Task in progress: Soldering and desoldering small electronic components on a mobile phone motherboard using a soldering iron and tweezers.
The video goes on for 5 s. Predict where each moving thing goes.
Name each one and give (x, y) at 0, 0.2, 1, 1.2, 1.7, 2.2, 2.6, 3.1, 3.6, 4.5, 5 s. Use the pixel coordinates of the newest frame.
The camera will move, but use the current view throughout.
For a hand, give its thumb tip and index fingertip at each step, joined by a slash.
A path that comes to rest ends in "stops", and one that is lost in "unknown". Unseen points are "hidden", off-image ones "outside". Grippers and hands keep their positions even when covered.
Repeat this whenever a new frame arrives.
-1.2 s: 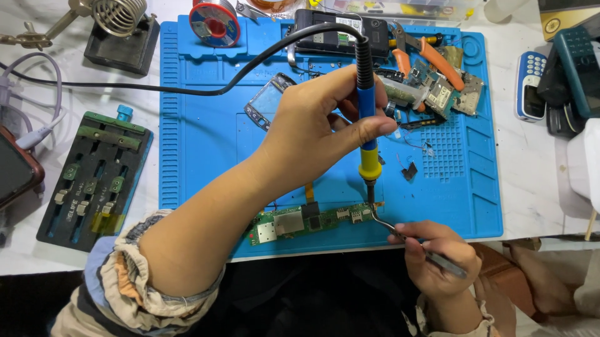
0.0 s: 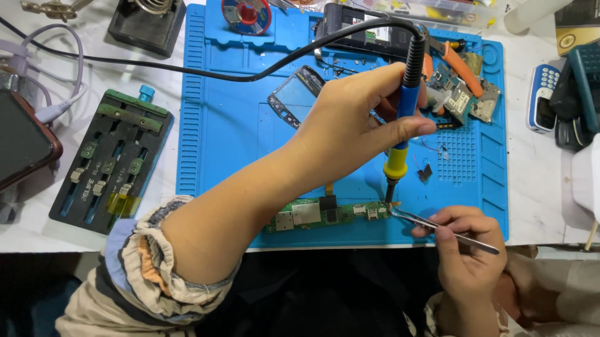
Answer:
blue and yellow soldering iron: (401, 136) (401, 137) (402, 137) (402, 137) (401, 137) (399, 134) (403, 134) (398, 125) (390, 116) (383, 107) (389, 106)
curved metal tweezers: (443, 230) (448, 232) (441, 225) (440, 231) (434, 241) (436, 238) (428, 243) (434, 242) stops
left hand: (432, 131)/(417, 112) (433, 128)/(416, 113) (431, 133)/(416, 114) (432, 132)/(417, 113) (433, 132)/(418, 114) (430, 129)/(409, 115) (433, 131)/(416, 116) (425, 113)/(414, 100) (412, 96)/(401, 90) (405, 89)/(396, 58) (407, 86)/(400, 52)
right hand: (444, 228)/(453, 231) (445, 227)/(458, 232) (437, 218)/(452, 225) (435, 224)/(449, 232) (424, 236)/(439, 244) (425, 235)/(442, 238) (414, 240)/(437, 246) (422, 241)/(442, 242) stops

